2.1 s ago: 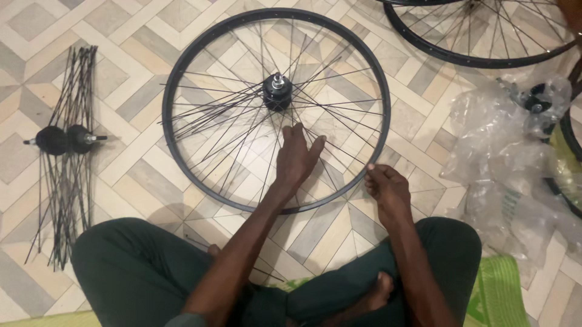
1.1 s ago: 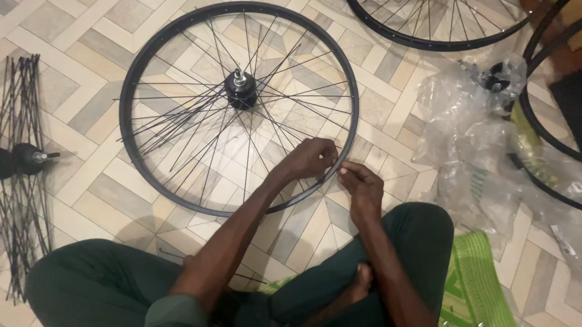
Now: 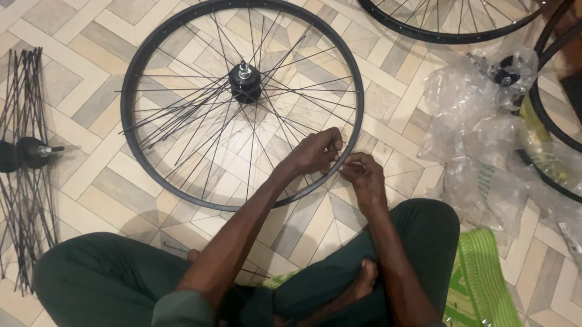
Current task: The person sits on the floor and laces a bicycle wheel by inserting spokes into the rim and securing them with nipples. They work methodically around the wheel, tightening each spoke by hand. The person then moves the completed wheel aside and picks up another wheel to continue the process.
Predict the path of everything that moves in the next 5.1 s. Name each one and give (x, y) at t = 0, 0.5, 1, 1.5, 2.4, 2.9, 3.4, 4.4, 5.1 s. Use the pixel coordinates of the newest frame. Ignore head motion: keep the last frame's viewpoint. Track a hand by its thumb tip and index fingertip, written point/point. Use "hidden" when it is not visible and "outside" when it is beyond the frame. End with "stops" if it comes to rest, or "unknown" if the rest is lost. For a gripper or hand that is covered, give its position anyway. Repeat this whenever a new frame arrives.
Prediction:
handful of silver spoke nipples: hidden hidden hidden hidden hidden outside outside hidden (451, 227)
left hand: (336, 154)/(335, 148) (333, 161)/(337, 146) (338, 167)/(341, 143) (337, 153)/(341, 137) (339, 149)/(344, 133) (339, 150)/(346, 130) (339, 146)/(345, 130) (344, 161)/(339, 145) (330, 147)/(338, 145)
right hand: (342, 167)/(345, 162) (341, 163)/(341, 159) (337, 167)/(338, 162) (348, 169)/(349, 162) (473, 301)/(467, 300) (481, 323)/(474, 320) (479, 303)/(471, 299) (490, 296)/(482, 291) (469, 216)/(460, 208)

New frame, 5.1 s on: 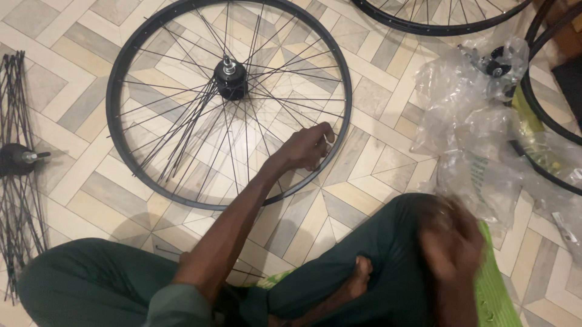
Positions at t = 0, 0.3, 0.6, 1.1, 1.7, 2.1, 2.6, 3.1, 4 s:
handful of silver spoke nipples: (444, 221) (353, 170) (350, 164) (349, 160) stops
left hand: (321, 144)/(329, 141) (322, 150)/(329, 140) (326, 151)/(331, 142) (323, 150)/(326, 145) (321, 151)/(322, 147) (320, 153)/(320, 150) (320, 153)/(321, 148) (317, 154)/(318, 150) (316, 155)/(323, 146)
right hand: (461, 209)/(453, 202) (348, 153)/(345, 149) (340, 157)/(341, 152) (332, 162)/(337, 157) (331, 164)/(336, 158) (330, 164)/(335, 160) (330, 161)/(335, 159) (330, 164)/(336, 160) (331, 160)/(329, 157)

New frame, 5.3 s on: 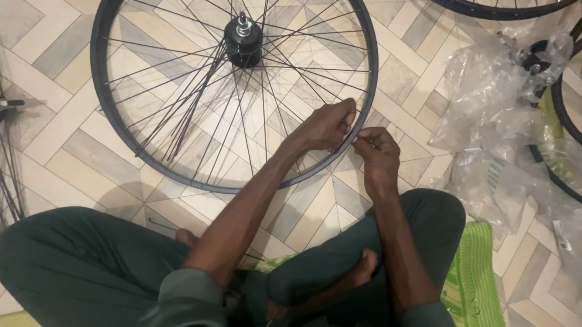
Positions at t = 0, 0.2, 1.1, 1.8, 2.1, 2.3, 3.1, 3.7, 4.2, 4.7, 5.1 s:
handful of silver spoke nipples: (372, 143) (372, 142) (367, 143) (368, 142) (368, 143) (368, 143) (368, 143) (361, 164) (355, 175) (362, 160) (357, 161)
left hand: (356, 138)/(345, 122) (347, 138)/(342, 125) (361, 137)/(357, 111) (355, 126)/(358, 105) (359, 125)/(359, 98) (360, 130)/(356, 100) (354, 114)/(356, 93) (185, 60)/(186, 43) (231, 72)/(232, 51) (228, 81)/(224, 80) (236, 74)/(232, 73)
right hand: (355, 140)/(360, 134) (355, 141)/(360, 136) (353, 144)/(359, 131) (352, 143)/(357, 133) (353, 143)/(356, 133) (352, 143)/(356, 133) (356, 143)/(358, 131) (360, 140)/(355, 145) (346, 147)/(341, 158) (356, 134)/(353, 143) (350, 137)/(350, 146)

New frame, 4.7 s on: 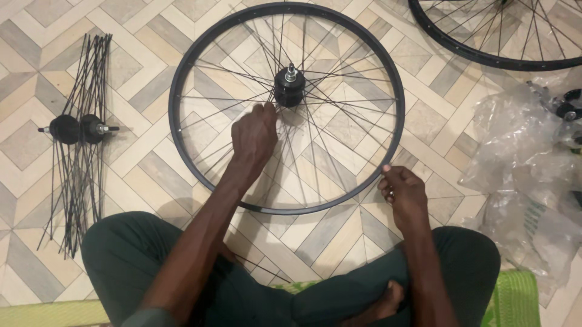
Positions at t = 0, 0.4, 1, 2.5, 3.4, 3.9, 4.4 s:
handful of silver spoke nipples: (390, 193) (385, 194) (384, 196) (399, 179) (396, 179) (393, 180) (393, 183)
left hand: (273, 118)/(270, 117) (281, 112)/(277, 112) (300, 127)/(297, 131) (371, 161)/(369, 167) (369, 163)/(368, 168) (380, 167)/(378, 152) (377, 166)/(380, 150)

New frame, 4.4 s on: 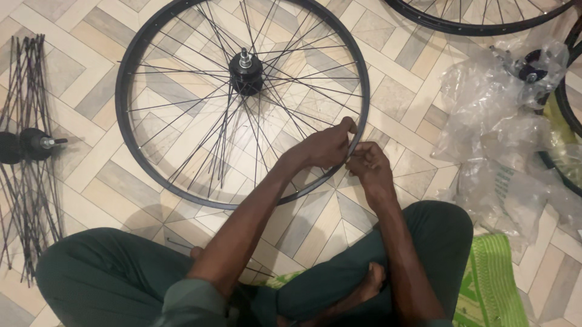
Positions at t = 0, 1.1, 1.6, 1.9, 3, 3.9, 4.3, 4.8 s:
left hand: (349, 149)/(351, 132) (347, 144)/(352, 120) (347, 144)/(353, 121) (350, 142)/(353, 121) (340, 152)/(335, 154) (336, 153)/(336, 159) (348, 153)/(347, 141) (345, 149)/(349, 137)
right hand: (351, 161)/(353, 151) (365, 152)/(363, 149) (359, 154)/(359, 152) (354, 154)/(350, 156) (352, 157)/(356, 153) (345, 165)/(350, 161) stops

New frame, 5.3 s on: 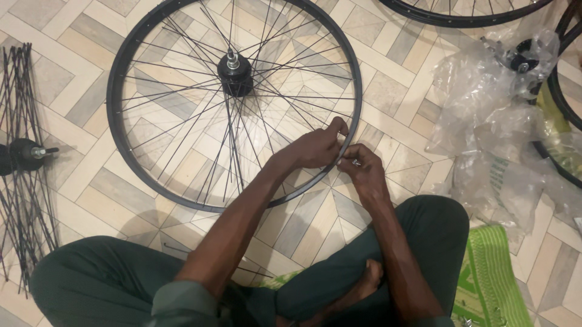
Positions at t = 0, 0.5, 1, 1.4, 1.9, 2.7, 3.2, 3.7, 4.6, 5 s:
handful of silver spoke nipples: (356, 163) (355, 163) (356, 163) (356, 163) (355, 173) (345, 187) (350, 173) (356, 168) (369, 163) (367, 164)
left hand: (338, 149)/(342, 132) (337, 151)/(344, 126) (337, 147)/(343, 122) (303, 128)/(311, 104) (244, 125)/(226, 111) (263, 117)/(257, 110) (300, 140)/(267, 120) (331, 164)/(327, 165) (339, 152)/(340, 157) (341, 152)/(340, 155)
right hand: (338, 164)/(340, 158) (339, 164)/(340, 157) (339, 163)/(340, 157) (340, 164)/(341, 157) (349, 160)/(349, 158) (335, 170)/(334, 169) (345, 158)/(345, 153) (349, 152)/(353, 147) (348, 161)/(353, 158) (345, 161)/(351, 160)

